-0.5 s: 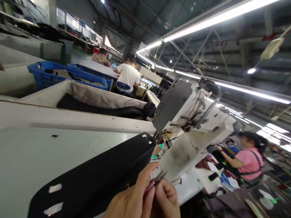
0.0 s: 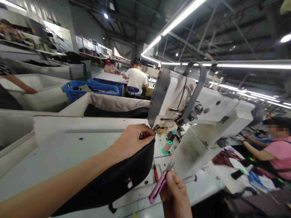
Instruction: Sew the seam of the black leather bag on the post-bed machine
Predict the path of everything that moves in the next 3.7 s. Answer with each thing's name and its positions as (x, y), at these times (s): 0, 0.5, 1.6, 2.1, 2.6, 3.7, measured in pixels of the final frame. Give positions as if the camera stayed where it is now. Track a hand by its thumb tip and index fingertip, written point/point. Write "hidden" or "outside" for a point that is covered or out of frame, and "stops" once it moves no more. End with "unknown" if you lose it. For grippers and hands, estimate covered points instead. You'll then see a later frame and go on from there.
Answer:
black leather bag: (111, 180) (114, 181) hidden hidden (111, 174) (117, 172)
right hand: (168, 173)/(166, 182) (170, 173)/(168, 178) (169, 173)/(168, 178) (167, 173)/(165, 180) (169, 171)/(166, 176) (194, 168)/(169, 158)

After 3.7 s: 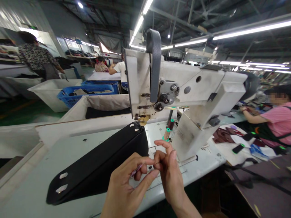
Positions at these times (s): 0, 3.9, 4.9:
black leather bag: (101, 165) (122, 158) (121, 159)
pink thread snips: hidden (114, 142) (127, 132)
left hand: (155, 172)/(153, 167) (130, 140)/(125, 137) (138, 130)/(135, 130)
right hand: (176, 150)/(155, 145) (143, 128)/(141, 128) (144, 131)/(142, 131)

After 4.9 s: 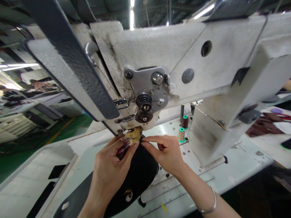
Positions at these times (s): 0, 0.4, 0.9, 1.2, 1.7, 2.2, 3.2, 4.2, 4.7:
pink thread snips: (124, 148) (116, 151) (114, 150) (114, 150) (114, 150) (117, 150) stops
left hand: (137, 143)/(135, 142) (133, 143)/(130, 139) (132, 142)/(128, 140) (132, 142)/(128, 140) (133, 142)/(128, 139) stops

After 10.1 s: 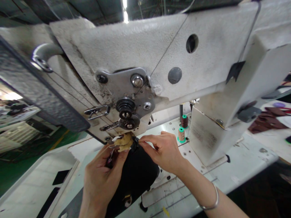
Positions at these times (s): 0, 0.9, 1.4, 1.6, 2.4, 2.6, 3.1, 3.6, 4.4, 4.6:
black leather bag: (123, 183) (122, 184) (123, 183) (123, 183) (123, 185) (123, 184) (121, 187) (95, 199) stops
pink thread snips: (110, 159) (111, 158) (111, 158) (111, 158) (114, 158) (115, 157) (114, 155) (117, 178) (117, 172) (118, 172)
left hand: (127, 148)/(124, 143) (128, 148)/(125, 143) (128, 148)/(125, 142) (128, 148)/(124, 141) (132, 147)/(128, 143) (134, 146)/(129, 143) (126, 147)/(124, 141) (129, 164)/(130, 166) (129, 160)/(130, 161) (131, 160)/(130, 161)
right hand: (142, 143)/(139, 145) (139, 144)/(137, 144) (140, 144)/(138, 145) (139, 144)/(138, 144) (139, 143)/(137, 144) (139, 144)/(137, 144) (146, 146)/(144, 141) (145, 163)/(138, 148) (145, 145)/(141, 147) (144, 144)/(140, 146)

